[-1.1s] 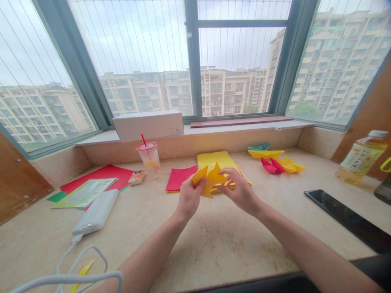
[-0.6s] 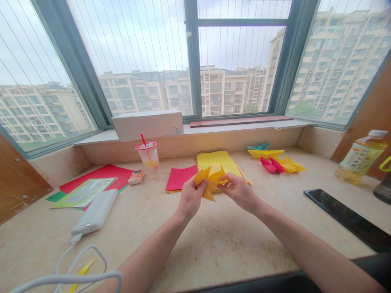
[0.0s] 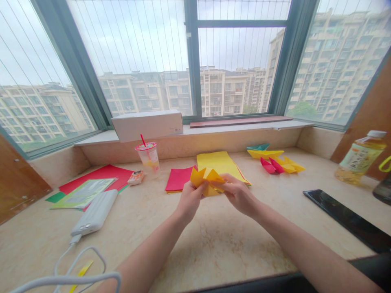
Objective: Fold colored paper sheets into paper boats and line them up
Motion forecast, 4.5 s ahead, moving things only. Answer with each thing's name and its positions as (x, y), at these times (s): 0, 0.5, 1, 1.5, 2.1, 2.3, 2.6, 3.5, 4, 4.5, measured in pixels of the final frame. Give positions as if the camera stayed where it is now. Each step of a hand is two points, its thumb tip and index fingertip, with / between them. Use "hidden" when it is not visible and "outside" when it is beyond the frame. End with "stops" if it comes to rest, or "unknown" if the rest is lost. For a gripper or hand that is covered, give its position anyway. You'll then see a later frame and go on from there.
yellow paper boat: (207, 181) (205, 185) (204, 186) (209, 192) (216, 192) (217, 193) (216, 182) (212, 184) stops
left hand: (210, 181)/(211, 180) (206, 179)/(209, 182) (206, 179)/(208, 182) (213, 183)/(213, 183) (223, 200)/(220, 195) (223, 201)/(220, 197) (213, 185)/(211, 182) (211, 185)/(207, 172) (208, 188)/(207, 173) (210, 188)/(208, 191)
right hand: (223, 188)/(209, 186) (220, 197)/(208, 184) (215, 196)/(204, 187) (215, 192)/(212, 187) (222, 178)/(222, 177) (219, 182)/(218, 180) (224, 174)/(224, 173) (218, 190)/(214, 171) (219, 189)/(215, 175) (220, 185)/(217, 183)

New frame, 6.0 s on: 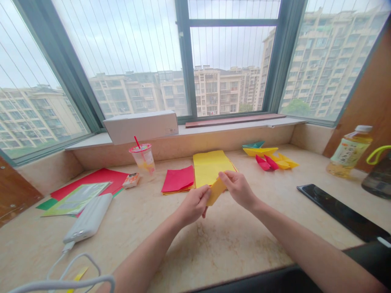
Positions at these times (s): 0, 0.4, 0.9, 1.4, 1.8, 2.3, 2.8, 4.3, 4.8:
yellow paper boat: (216, 190) (220, 193) (210, 177) (216, 179) (214, 180) (211, 186) (210, 190) (211, 195) (210, 198)
left hand: (213, 191)/(212, 202) (216, 195)/(210, 206) (208, 183)/(208, 191) (211, 189)/(205, 200) (201, 186)/(200, 192) (202, 189)/(200, 192) (204, 192)/(200, 195) (208, 196)/(210, 199) (209, 195)/(212, 198)
right hand: (220, 174)/(221, 187) (221, 170)/(219, 178) (219, 174)/(212, 171) (221, 172)/(217, 180) (218, 178)/(216, 165) (217, 187)/(214, 185) (217, 190)/(216, 192) (213, 196)/(213, 198) (212, 196)/(212, 198)

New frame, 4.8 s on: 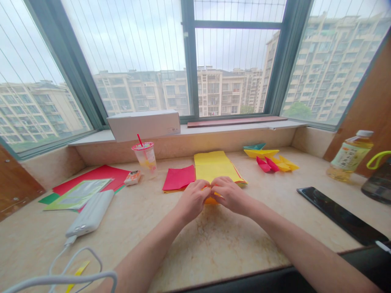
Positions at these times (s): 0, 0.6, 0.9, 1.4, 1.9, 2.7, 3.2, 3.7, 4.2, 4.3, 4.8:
yellow paper boat: (211, 198) (207, 187) (207, 186) (206, 187) (207, 189) (207, 186) (246, 159) (311, 175) (310, 178) stops
left hand: (210, 194)/(212, 197) (200, 186)/(202, 187) (200, 185)/(202, 186) (199, 185)/(202, 187) (203, 188)/(205, 190) (198, 181)/(200, 175) (197, 179)/(198, 174) (202, 183)/(203, 177) stops
right hand: (212, 195)/(213, 198) (214, 198)/(210, 186) (215, 199)/(210, 187) (216, 195)/(209, 193) (214, 203)/(208, 200) (217, 191)/(217, 195) (253, 166)/(250, 170) (318, 180)/(316, 183) (311, 175)/(310, 178) (311, 175)/(309, 178) (315, 180)/(307, 179)

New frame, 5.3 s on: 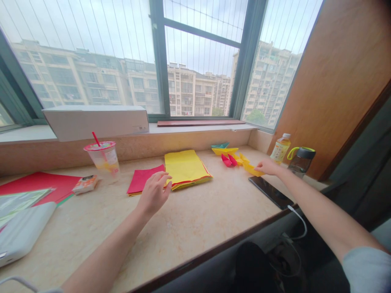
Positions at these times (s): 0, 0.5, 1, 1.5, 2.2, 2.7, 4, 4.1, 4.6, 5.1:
yellow paper boat: (252, 169) (260, 167) (263, 172) stops
red square paper sheet: (141, 179) (141, 179) (141, 179) (141, 179) (153, 177) (164, 157) (185, 179) (187, 182) (183, 183) (185, 185)
left hand: (171, 182)/(172, 180) (171, 183)/(172, 180) (171, 183)/(172, 180) (165, 185)/(168, 183) (154, 188)/(150, 190) (154, 175)/(158, 168) (176, 180)/(177, 183) (176, 180)/(177, 180) (172, 176)/(171, 176) (172, 178)/(171, 176)
right hand: (256, 169)/(258, 172) (264, 167)/(265, 169) (264, 164)/(266, 168) (211, 162)/(211, 166) (199, 171)/(195, 174) (192, 177)/(187, 180) (194, 171)/(190, 170) (194, 173)/(189, 172) (195, 171)/(190, 169) (195, 172)/(194, 172)

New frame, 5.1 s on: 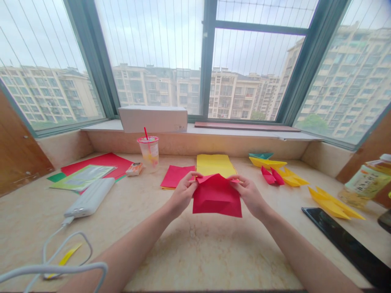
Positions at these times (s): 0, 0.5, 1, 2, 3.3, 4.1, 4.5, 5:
red square paper sheet: (217, 196) (216, 198) (217, 197) (215, 188) (212, 193) (213, 179) (213, 173) (214, 170)
left hand: (202, 181)/(202, 179) (204, 181)/(205, 177) (207, 185)/(210, 183) (204, 182)/(206, 176) (199, 176)/(201, 176) (204, 185)/(207, 177) (203, 185)/(209, 178) (206, 187)/(210, 188)

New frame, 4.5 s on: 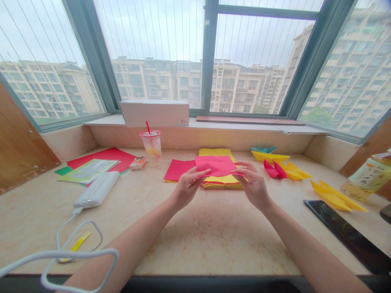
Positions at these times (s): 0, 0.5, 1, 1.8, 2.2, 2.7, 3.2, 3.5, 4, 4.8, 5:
red square paper sheet: (216, 166) (217, 163) (215, 168) (216, 186) (217, 184) (218, 185) (215, 205) (213, 199) (221, 199) (216, 185) (218, 189)
left hand: (206, 177)/(212, 171) (209, 180)/(213, 181) (207, 174)/(198, 157) (208, 176)/(209, 176) (208, 174)/(212, 176) (213, 187)/(213, 186) (221, 199)/(222, 198) (219, 190)/(218, 192) (217, 185)/(218, 187) (214, 182)/(214, 181) (218, 186)/(219, 186)
right hand: (235, 174)/(231, 174) (237, 171)/(233, 171) (230, 175)/(235, 160) (230, 180)/(221, 184) (226, 186)/(222, 186) (227, 181)/(228, 166) (223, 190)/(216, 186) (220, 197)/(211, 185) (225, 189)/(216, 179) (221, 199)/(213, 200) (222, 194)/(217, 192)

